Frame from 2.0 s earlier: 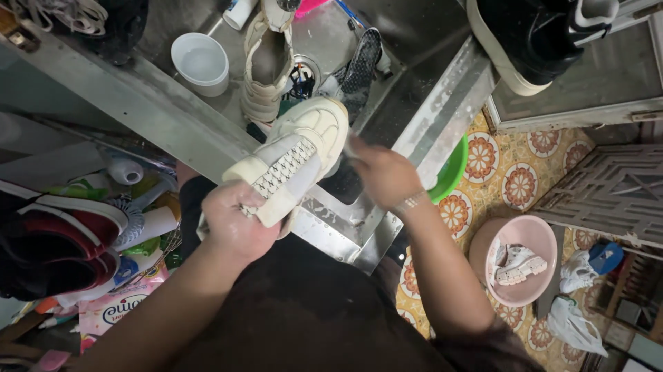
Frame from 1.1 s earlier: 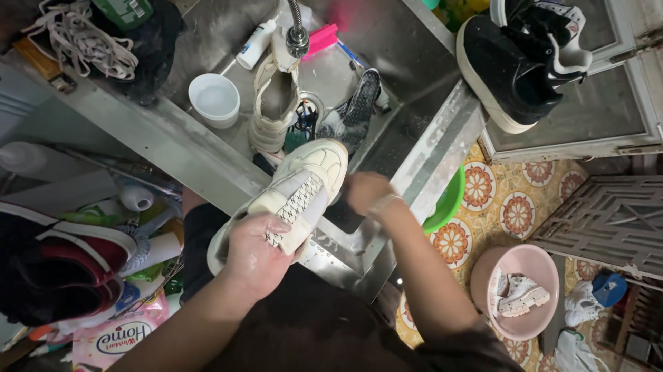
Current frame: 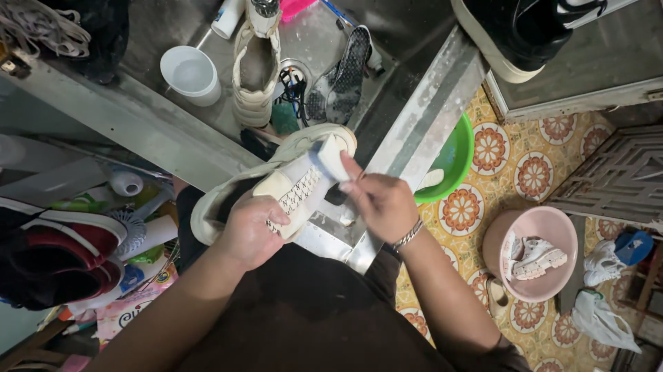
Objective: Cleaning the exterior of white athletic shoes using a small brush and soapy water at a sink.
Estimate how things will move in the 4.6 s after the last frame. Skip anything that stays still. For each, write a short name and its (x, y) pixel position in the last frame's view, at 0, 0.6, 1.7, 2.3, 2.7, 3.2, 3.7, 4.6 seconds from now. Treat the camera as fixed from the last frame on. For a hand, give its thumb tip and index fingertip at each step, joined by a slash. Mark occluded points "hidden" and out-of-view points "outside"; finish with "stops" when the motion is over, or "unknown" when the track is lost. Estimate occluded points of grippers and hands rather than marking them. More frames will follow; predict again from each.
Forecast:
small white scrub brush: (331, 160) (330, 178) (337, 165) (339, 166) (327, 175) (332, 170) (282, 232) (289, 230)
left hand: (281, 213)/(315, 174) (277, 220)/(310, 179) (280, 225)/(316, 180) (288, 233)/(323, 189) (293, 237)/(327, 187) (257, 217)/(302, 171) (261, 173)/(295, 161) (255, 167)/(299, 157)
right hand: (344, 191)/(349, 190) (351, 201)/(353, 200) (353, 193)/(339, 171) (357, 198)/(350, 198) (355, 195)/(344, 172) (351, 199)/(349, 205) (316, 244)/(304, 218) (320, 243)/(303, 217)

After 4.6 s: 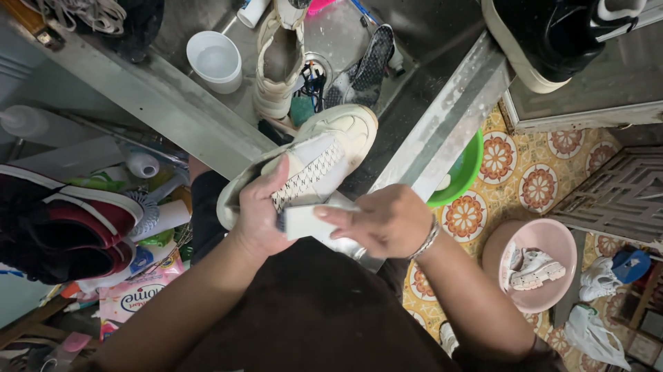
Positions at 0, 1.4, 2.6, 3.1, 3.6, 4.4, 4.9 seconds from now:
white athletic shoe: (300, 165) (279, 142) (279, 147) (285, 145) (290, 152) (288, 163) (287, 162)
small white scrub brush: (307, 222) (338, 169) (306, 179) (289, 195) (365, 129) (328, 148) (327, 146)
left hand: (280, 156)/(324, 150) (273, 135)/(304, 121) (259, 133)/(315, 135) (263, 130)/(310, 124) (278, 139)/(317, 128) (319, 194)/(333, 153) (317, 199)/(332, 156)
right hand: (337, 237)/(322, 211) (359, 208)/(354, 168) (333, 201)/(321, 182) (315, 222)/(304, 193) (378, 159)/(382, 131) (347, 178)/(343, 145) (351, 173)/(343, 149)

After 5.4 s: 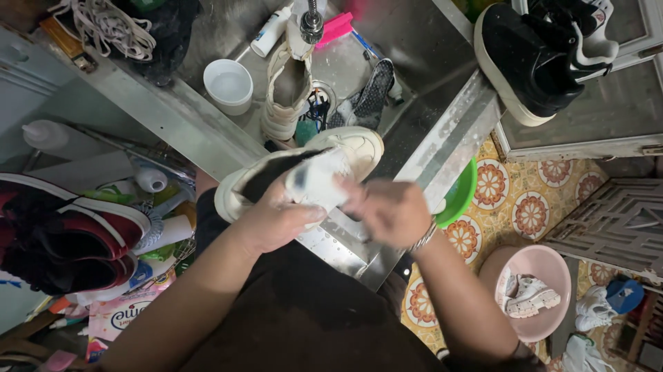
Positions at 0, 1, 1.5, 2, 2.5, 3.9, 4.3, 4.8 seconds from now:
white athletic shoe: (295, 174) (294, 186) (300, 190) (298, 190) (294, 198) (305, 203) stops
small white scrub brush: (319, 184) (379, 170) (343, 191) (370, 181) (376, 187) (397, 183) (377, 181) (375, 182)
left hand: (319, 214)/(333, 168) (305, 196)/(326, 184) (318, 215)/(332, 187) (316, 216)/(327, 188) (326, 241)/(327, 196) (349, 255)/(354, 208) (350, 251)/(353, 204) (345, 247)/(349, 200)
right hand: (353, 206)/(337, 188) (384, 200)/(385, 199) (354, 226)/(355, 202) (383, 213)/(380, 201) (385, 212)/(388, 191) (410, 202)/(407, 184) (394, 203)/(390, 188) (392, 201)/(389, 185)

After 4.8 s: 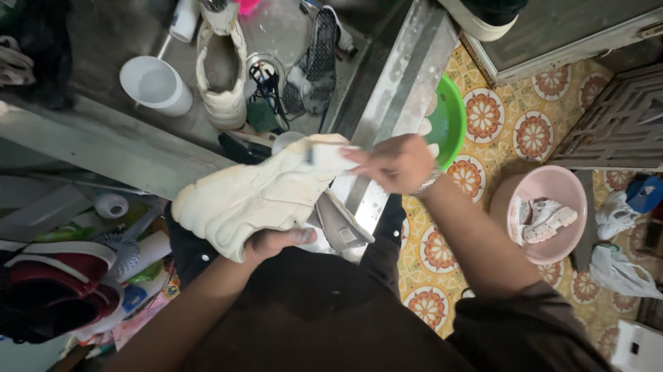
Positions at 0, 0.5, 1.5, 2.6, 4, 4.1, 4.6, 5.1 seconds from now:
white athletic shoe: (257, 194) (256, 197) (231, 148) (226, 135) (302, 179) (305, 182) (309, 175) (310, 183)
small white scrub brush: (330, 157) (359, 144) (369, 117) (317, 126) (332, 162) (325, 173) (345, 151) (364, 143)
left hand: (312, 235)/(309, 184) (308, 235)/(309, 181) (228, 153)/(245, 140) (232, 132)/(226, 99) (336, 175)/(334, 138) (324, 189)/(329, 154) (331, 178)/(323, 141) (328, 189)/(333, 144)
right hand: (354, 173)/(346, 157) (379, 163)/(370, 143) (382, 147)/(380, 120) (331, 142)/(332, 120) (360, 184)/(365, 156) (363, 181)/(367, 154) (368, 176)/(369, 173) (365, 177)/(366, 154)

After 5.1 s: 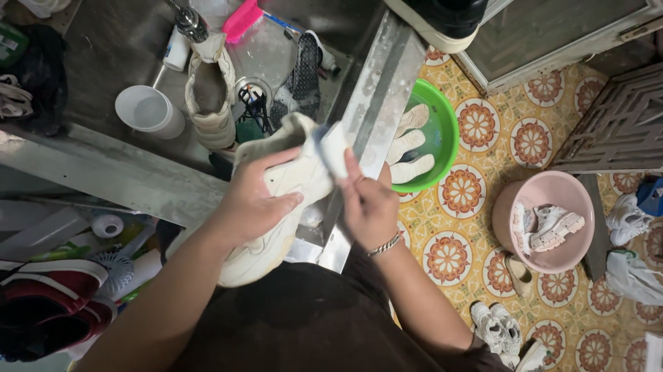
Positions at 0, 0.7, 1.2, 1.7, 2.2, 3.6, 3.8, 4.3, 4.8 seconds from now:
white athletic shoe: (285, 191) (279, 190) (298, 156) (292, 177) (301, 185) (282, 183) (272, 183) (253, 194) (256, 201)
small white scrub brush: (334, 150) (338, 131) (345, 160) (342, 175) (375, 164) (295, 222) (255, 263) (257, 218) (237, 180)
left hand: (301, 196)/(305, 153) (297, 201)/(302, 157) (291, 192)/(300, 152) (294, 208)/(313, 151) (272, 215)/(312, 189) (289, 255)/(281, 220) (283, 258)/(283, 217) (272, 265)/(257, 223) (263, 271)/(257, 224)
right hand: (337, 182)/(337, 160) (338, 172)/(338, 155) (347, 202)/(358, 167) (348, 213)/(359, 182) (377, 200)/(388, 172) (319, 249)/(304, 227) (300, 262)/(290, 248) (284, 230)/(266, 206) (274, 216)/(255, 212)

